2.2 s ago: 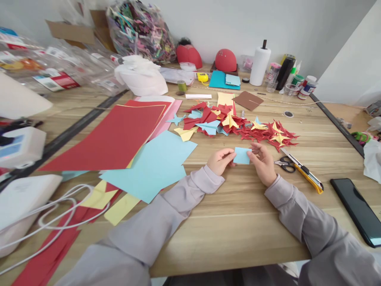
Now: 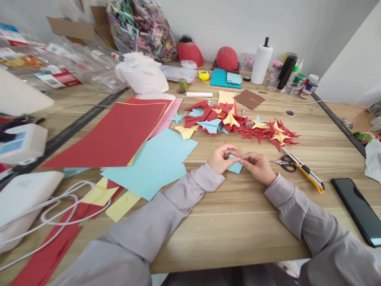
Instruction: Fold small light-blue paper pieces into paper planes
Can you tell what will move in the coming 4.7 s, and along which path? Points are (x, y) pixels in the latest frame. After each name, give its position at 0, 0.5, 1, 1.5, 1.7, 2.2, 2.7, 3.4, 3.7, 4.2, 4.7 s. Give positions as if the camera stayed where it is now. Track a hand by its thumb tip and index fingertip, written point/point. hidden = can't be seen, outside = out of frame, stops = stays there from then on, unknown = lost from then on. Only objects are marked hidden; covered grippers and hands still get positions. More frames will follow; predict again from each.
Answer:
small light-blue folded paper: (236, 164) (236, 164) (243, 157) (242, 153) (243, 153) (243, 153) (240, 156) (236, 153) (239, 150) (238, 148) (237, 146)
left hand: (242, 160)/(238, 151) (240, 154)/(238, 151) (240, 154)/(239, 148) (238, 151)/(236, 144) (239, 154)/(238, 141) (240, 156)/(241, 145) (239, 156)/(239, 149) (235, 148)/(232, 139) (237, 152)/(239, 148) (239, 153)/(241, 147) (241, 157)/(240, 147)
right hand: (239, 161)/(239, 162) (240, 159)/(245, 162) (249, 149)/(252, 157) (246, 152)/(244, 153) (248, 149)/(244, 152) (248, 149)/(245, 154) (247, 150)/(243, 159) (242, 157)/(246, 152) (245, 154)/(246, 151) (241, 163)/(240, 158) (243, 157)/(244, 158)

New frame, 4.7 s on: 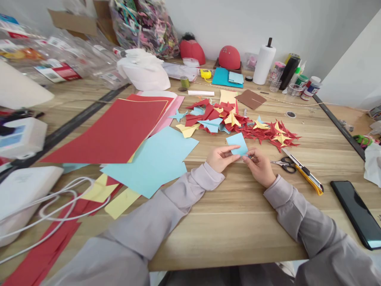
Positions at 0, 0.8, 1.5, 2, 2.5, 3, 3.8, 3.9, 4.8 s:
left hand: (241, 157)/(241, 147) (241, 154)/(241, 150) (241, 153)/(240, 150) (241, 154)/(239, 150) (241, 154)/(239, 150) (239, 151)/(237, 148) (240, 154)/(238, 149) (242, 156)/(244, 154) (240, 156)/(242, 155)

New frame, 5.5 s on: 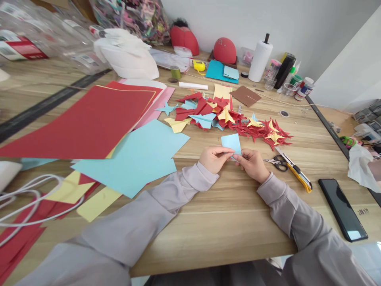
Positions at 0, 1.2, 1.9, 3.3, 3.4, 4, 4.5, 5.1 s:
small light-blue folded paper: (232, 145) (232, 145) (230, 142) (231, 146) (230, 144) (235, 141) (234, 147) (234, 154)
left hand: (233, 153)/(235, 152) (235, 156)/(235, 151) (236, 151)/(232, 147) (237, 154)/(229, 139) (236, 154)/(225, 136) (230, 145)/(222, 132) (232, 155)/(235, 157) (235, 160)/(232, 160)
right hand: (232, 156)/(236, 162) (236, 153)/(236, 162) (233, 155)/(239, 160) (233, 155)/(237, 160) (233, 155)/(238, 160) (239, 151)/(243, 157) (240, 151)/(239, 155) (237, 160)/(235, 162)

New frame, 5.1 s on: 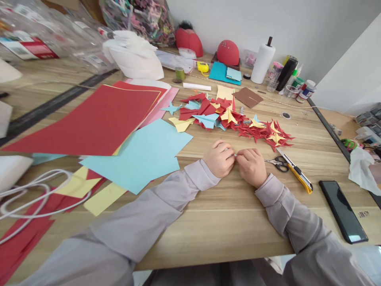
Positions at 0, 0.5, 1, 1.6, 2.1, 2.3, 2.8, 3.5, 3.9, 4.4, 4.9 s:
small light-blue folded paper: (236, 154) (233, 149) (233, 152) (232, 147) (234, 148) (236, 148) (236, 152) (236, 158) (235, 148) (236, 145) (240, 157)
left hand: (237, 159)/(234, 160) (229, 154)/(229, 155) (233, 156)/(234, 159) (224, 148)/(228, 151) (227, 152)/(232, 154) (226, 149)/(232, 151) (230, 150)/(232, 151) (238, 152)/(235, 151) (234, 148)/(233, 143) (237, 151)/(234, 148) (240, 156)/(238, 155)
right hand: (239, 160)/(236, 162) (242, 159)/(238, 161) (239, 159)/(237, 161) (246, 155)/(246, 160) (244, 155)/(240, 157) (245, 153)/(242, 154) (250, 152)/(246, 153) (252, 149)/(249, 144) (233, 165)/(234, 154) (238, 157)/(239, 156) (240, 159)/(244, 144)

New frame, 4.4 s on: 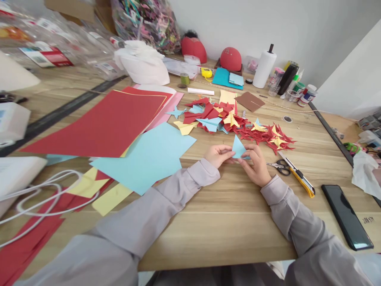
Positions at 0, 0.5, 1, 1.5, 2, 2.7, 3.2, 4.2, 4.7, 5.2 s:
small light-blue folded paper: (238, 148) (242, 159) (243, 171) (240, 172) (244, 169) (237, 150) stops
left hand: (239, 154)/(237, 151) (242, 159)/(240, 158) (243, 166)/(241, 169) (243, 165)/(241, 167) (241, 163)/(238, 170) (233, 147)/(232, 146) (237, 152)/(234, 149) (241, 158)/(236, 154) (242, 157)/(238, 155) (243, 160)/(238, 166)
right hand: (240, 160)/(241, 159) (242, 162)/(246, 147) (240, 157)/(242, 164) (244, 152)/(238, 161) (251, 148)/(243, 154) (242, 164)/(244, 144) (239, 158)/(239, 160) stops

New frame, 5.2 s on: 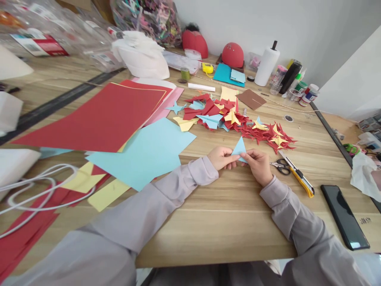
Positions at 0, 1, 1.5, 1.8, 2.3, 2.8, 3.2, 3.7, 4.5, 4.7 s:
left hand: (244, 158)/(238, 164) (242, 154)/(236, 163) (239, 150)/(236, 158) (240, 149)/(236, 156) (240, 151)/(234, 159) (242, 156)/(236, 163) (243, 159)/(236, 162) (241, 152)/(230, 155) (235, 141)/(232, 150) (240, 152)/(235, 154)
right hand: (241, 155)/(242, 157) (239, 154)/(241, 161) (241, 152)/(242, 158) (241, 151)/(245, 158) (243, 151)/(241, 158) (238, 157)/(239, 160) (238, 158)/(239, 161) (239, 155)/(249, 161) stops

